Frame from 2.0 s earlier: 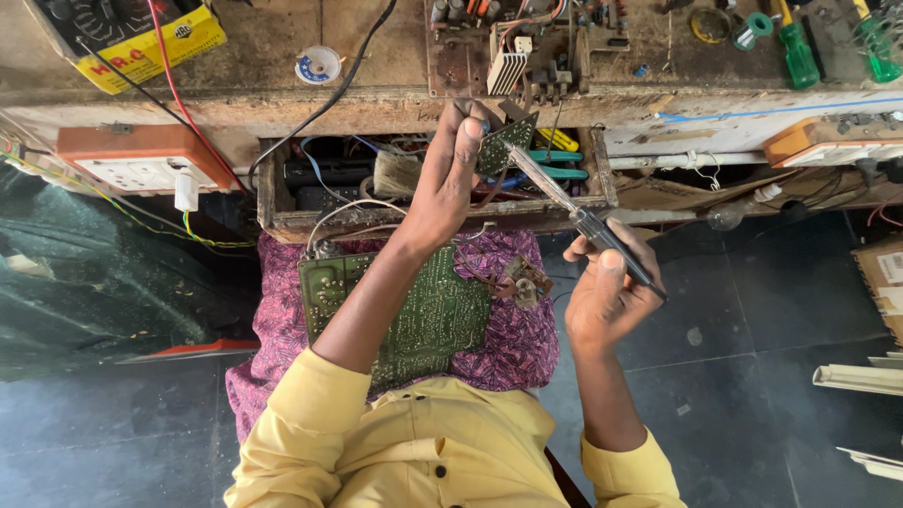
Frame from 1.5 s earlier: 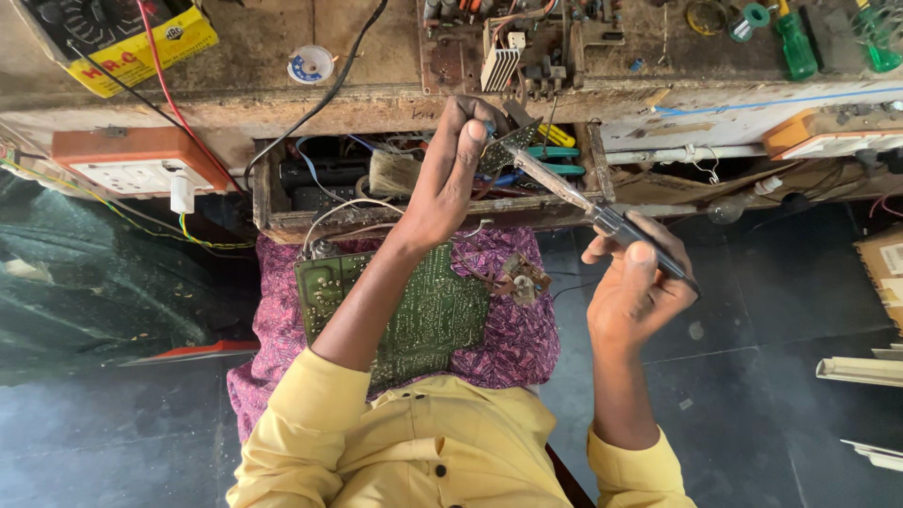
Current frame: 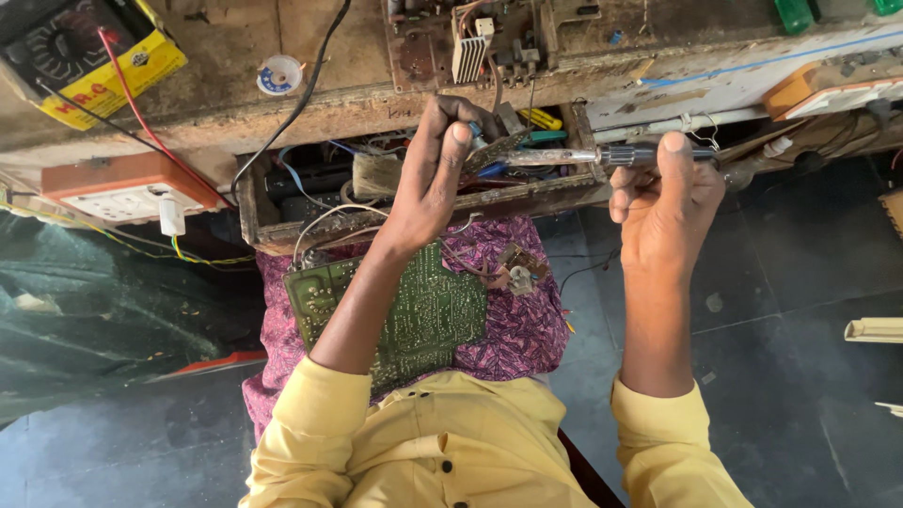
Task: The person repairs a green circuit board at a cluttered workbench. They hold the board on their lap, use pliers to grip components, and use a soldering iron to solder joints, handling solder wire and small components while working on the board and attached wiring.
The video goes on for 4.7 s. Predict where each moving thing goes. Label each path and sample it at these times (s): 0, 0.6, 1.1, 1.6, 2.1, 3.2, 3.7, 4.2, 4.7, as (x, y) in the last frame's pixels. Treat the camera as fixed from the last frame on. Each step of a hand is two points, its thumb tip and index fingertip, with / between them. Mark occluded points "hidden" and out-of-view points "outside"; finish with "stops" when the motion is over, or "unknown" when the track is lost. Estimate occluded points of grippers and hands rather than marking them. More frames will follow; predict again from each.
soldering iron with black handle: (607, 155) (758, 102) (794, 10) outside (613, 165) (557, 188) stops
small green and brown circuit board: (494, 150) (463, 132) (464, 132) (473, 132) (481, 125) stops
small dark blue capacitor: (476, 131) (436, 108) (437, 107) (445, 104) (454, 100) (456, 100) stops
left hand: (462, 126)/(472, 130) (418, 109)/(416, 80) (419, 103)/(436, 78) (425, 110)/(422, 84) (429, 98)/(436, 71) (437, 100)/(444, 65) stops
right hand: (682, 136)/(645, 160) (800, 121)/(768, 118) (832, 22)/(798, 31) outside/(762, 10) (656, 198)/(660, 167) (584, 221)/(598, 188) stops

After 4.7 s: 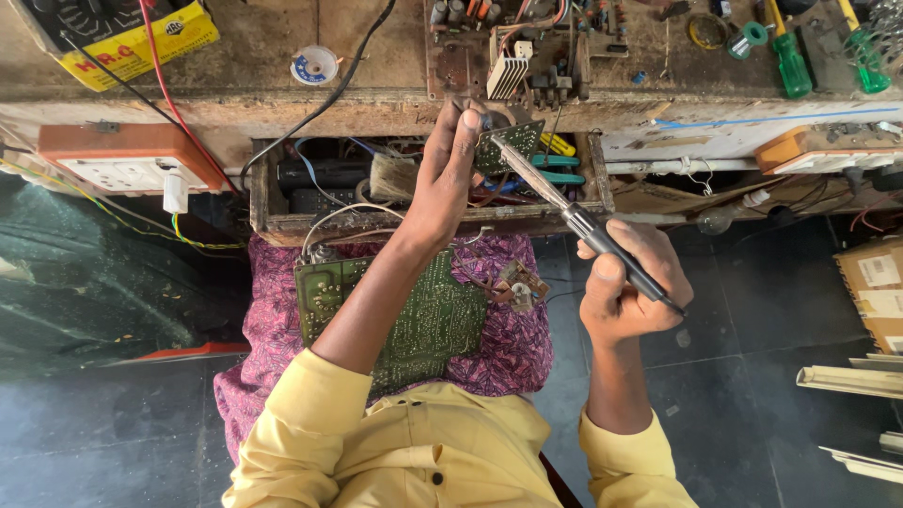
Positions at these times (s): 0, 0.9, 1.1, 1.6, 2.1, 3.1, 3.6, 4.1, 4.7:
soldering iron with black handle: (580, 220) (713, 189) (771, 166) (745, 188) (580, 231) (576, 227) (582, 220) (609, 192) (616, 187)
left hand: (469, 121)/(474, 87) (461, 121)/(450, 96) (457, 122)/(472, 95) (455, 126)/(451, 100) (465, 119)/(463, 94) (472, 118)/(493, 111) (473, 118)/(492, 110) (476, 124)/(496, 110) (482, 128)/(493, 134)
right hand: (608, 253)/(621, 226) (761, 226)/(742, 202) (810, 196)/(778, 180) (791, 228)/(758, 213) (609, 263)/(621, 237) (607, 264)/(620, 236) (622, 257)/(630, 228) (673, 205)/(640, 200) (685, 195)/(641, 199)

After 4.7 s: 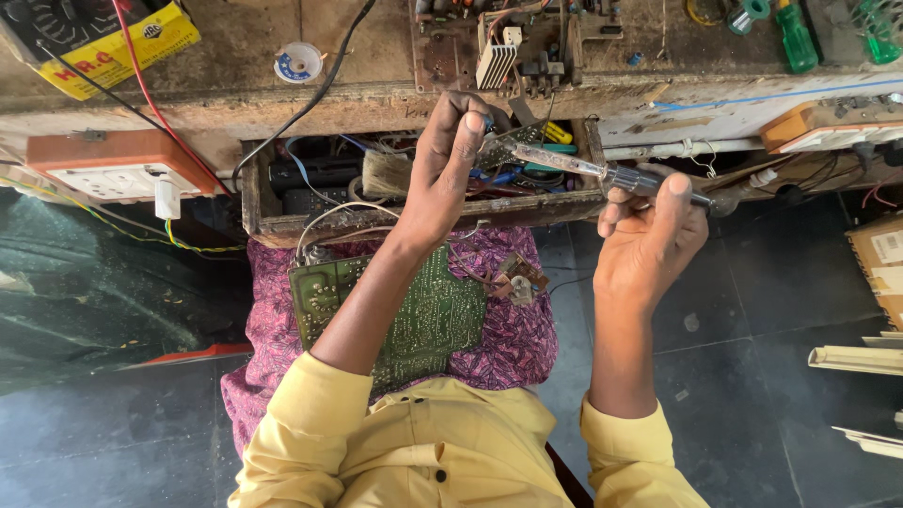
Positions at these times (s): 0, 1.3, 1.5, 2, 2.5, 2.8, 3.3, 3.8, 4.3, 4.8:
soldering iron with black handle: (615, 175) (626, 162) (630, 157) (640, 164) (645, 168) (727, 161) (750, 164) (573, 218) (565, 212) (574, 216)
small green and brown circuit board: (508, 144) (510, 154) (514, 156) (499, 150) (488, 140) (481, 139) (478, 142) (493, 139) stops
small dark blue capacitor: (488, 123) (505, 143) (497, 137) (478, 125) (464, 113) (461, 113) (455, 114) (469, 111) stops
left hand: (474, 119)/(486, 125) (493, 137)/(497, 133) (501, 140)/(505, 134) (466, 125)/(476, 110) (443, 118)/(435, 91) (439, 109)/(453, 95) (437, 112)/(447, 87) (450, 114)/(447, 90) (457, 113)/(469, 84) (457, 113)/(467, 85)
right hand: (686, 181)/(641, 185) (706, 149)/(667, 171) (712, 137)/(676, 163) (718, 141)/(682, 167) (736, 154)/(692, 177) (779, 199)/(743, 184) (800, 198)/(765, 180) (608, 252)/(620, 223) (593, 251)/(608, 218) (600, 256)/(619, 223)

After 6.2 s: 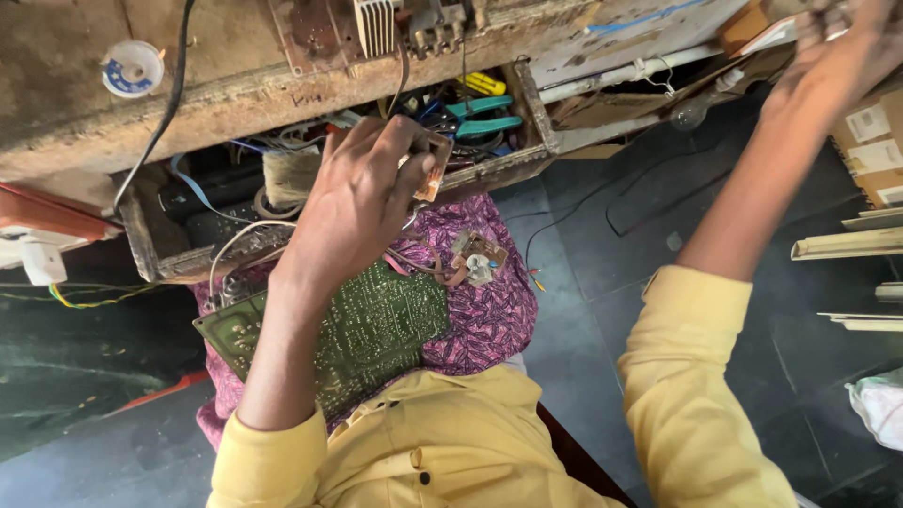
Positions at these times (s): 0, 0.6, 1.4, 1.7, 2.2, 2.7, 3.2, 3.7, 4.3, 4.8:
small green and brown circuit board: (427, 165) (428, 175) (384, 135) (365, 144) (306, 137) (248, 107) (256, 145) (294, 190) (363, 112) (413, 153)
small blue capacitor: outside outside (541, 13) (538, 23) (387, 145) (274, 114) (275, 131) (285, 132) (386, 153) (487, 161)
small dark blue capacitor: hidden (430, 153) hidden hidden hidden hidden outside outside hidden hidden
thin metal blade: hidden hidden hidden hidden hidden hidden hidden hidden (507, 178) (521, 148)
left hand: (424, 162)/(408, 134) (422, 162)/(419, 147) (393, 164)/(395, 154) (392, 160)/(379, 151) (367, 194)/(368, 124) (309, 172)/(276, 94) (307, 162)/(275, 136) (297, 161)/(276, 134) (385, 169)/(373, 114) (467, 177)/(477, 138)
right hand: outside (437, 176)/(442, 145) (593, 2)/outside (551, 37)/(556, 30) (411, 163)/(429, 143) (423, 144)/(399, 130) (413, 172)/(369, 131) (430, 156)/(415, 141) (476, 134)/(472, 92) (505, 151)/(503, 111)

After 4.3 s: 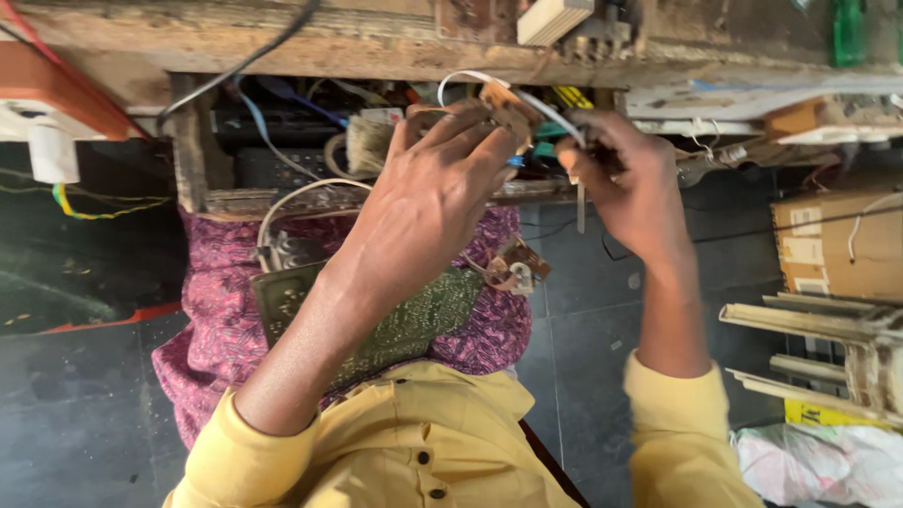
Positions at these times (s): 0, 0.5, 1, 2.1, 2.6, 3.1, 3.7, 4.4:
small green and brown circuit board: (508, 113) (538, 169) stops
small blue capacitor: (515, 161) (592, 196) (604, 162) (595, 203) (616, 240) (617, 249) (624, 261) (636, 279)
thin metal blade: (580, 206) (591, 178) (583, 194) (557, 291) (590, 213) (584, 230) (608, 247) (616, 265)
left hand: (502, 174)/(516, 118) (555, 198)/(580, 165) (585, 166)/(584, 140) (580, 199)/(583, 179) (575, 241)/(594, 209) (567, 253)/(596, 222) (554, 269)/(603, 228) (565, 285)/(613, 241)
right hand: (564, 156)/(574, 114) (577, 178)/(590, 141) (596, 192)/(606, 167) (572, 311)/(556, 302) (597, 215)/(601, 205) (595, 224)/(602, 215) (614, 237)/(618, 234) (616, 251)/(625, 251)

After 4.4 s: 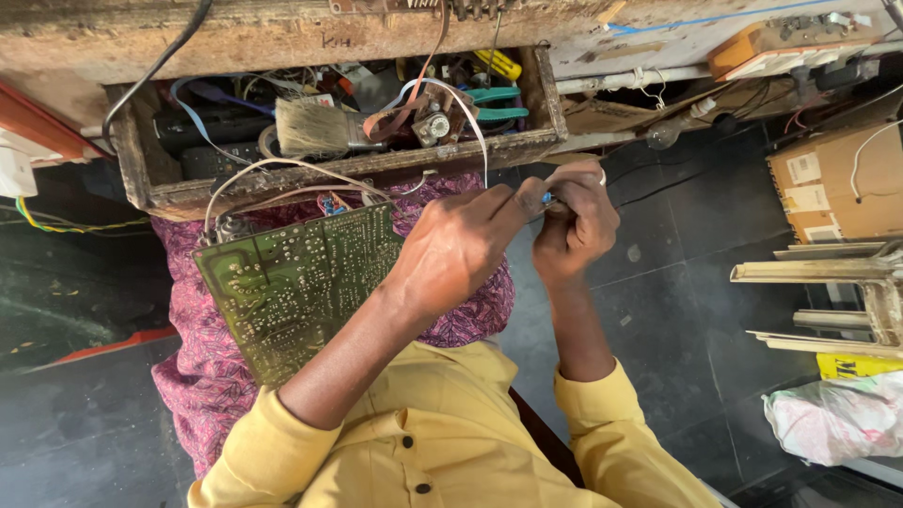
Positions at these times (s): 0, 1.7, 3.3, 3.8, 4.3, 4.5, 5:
small blue capacitor: (546, 198) (488, 159) hidden hidden hidden (552, 69) (477, 147)
thin metal blade: (557, 206) (514, 81) (491, 88) stops
left hand: (503, 228)/(535, 174) (487, 174)/(478, 164) (441, 145)/(439, 113) (425, 152)/(449, 110) (406, 126)/(406, 69) (387, 116)/(411, 67) (392, 99)/(398, 91)
right hand: (553, 191)/(554, 186) (527, 89)/(531, 62) unknown

